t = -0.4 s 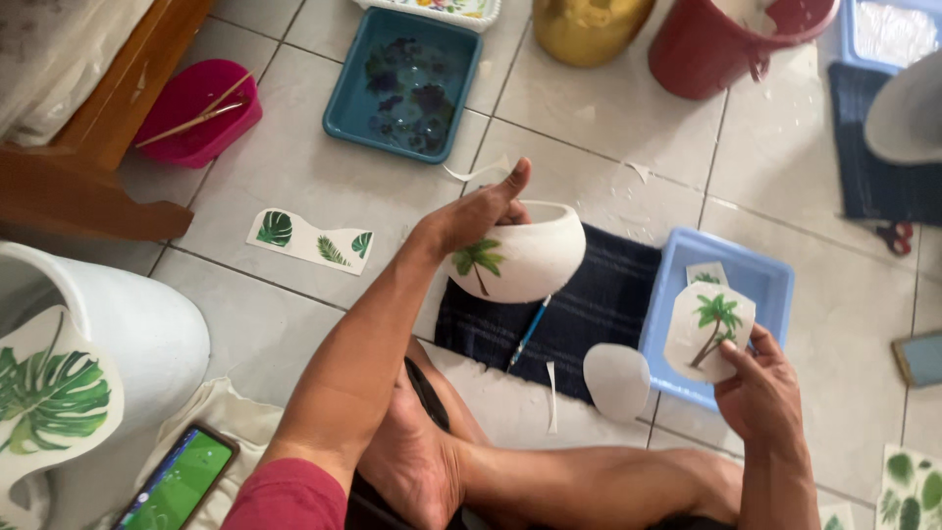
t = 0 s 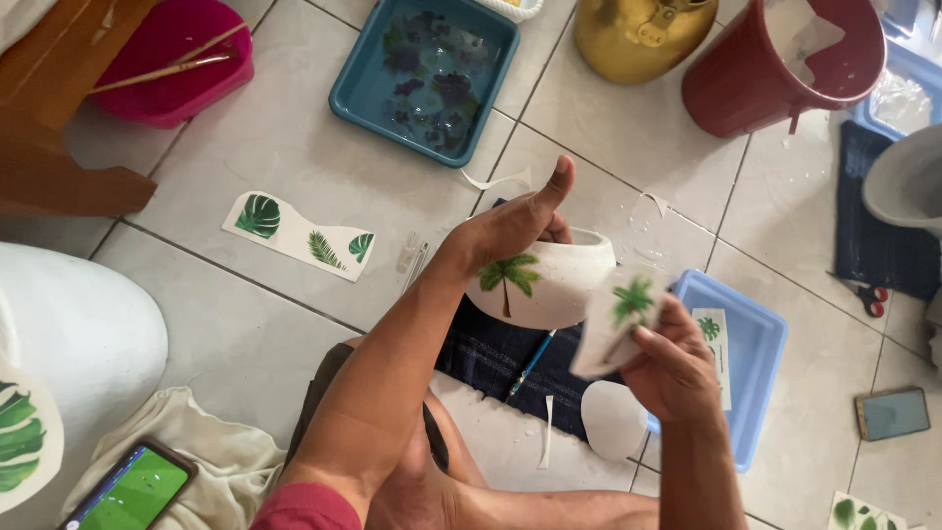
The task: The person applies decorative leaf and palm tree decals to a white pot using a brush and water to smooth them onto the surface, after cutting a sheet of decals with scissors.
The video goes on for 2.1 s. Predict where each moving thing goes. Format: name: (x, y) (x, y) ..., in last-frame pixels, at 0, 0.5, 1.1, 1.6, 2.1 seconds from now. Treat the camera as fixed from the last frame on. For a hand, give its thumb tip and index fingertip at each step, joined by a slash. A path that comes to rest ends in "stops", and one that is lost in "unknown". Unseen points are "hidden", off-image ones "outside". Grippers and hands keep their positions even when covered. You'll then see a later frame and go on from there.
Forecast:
palm tree decal cutout: (618, 321) (572, 303) (575, 300) (583, 295) (582, 294)
left hand: (566, 150)/(575, 267) (575, 226)/(557, 261) (574, 216)/(555, 257) (578, 225)/(531, 255) (570, 211)/(530, 249)
right hand: (641, 331)/(645, 296) (594, 298)/(594, 281) (596, 290)/(599, 273) (606, 284)/(611, 268) (603, 282)/(609, 266)

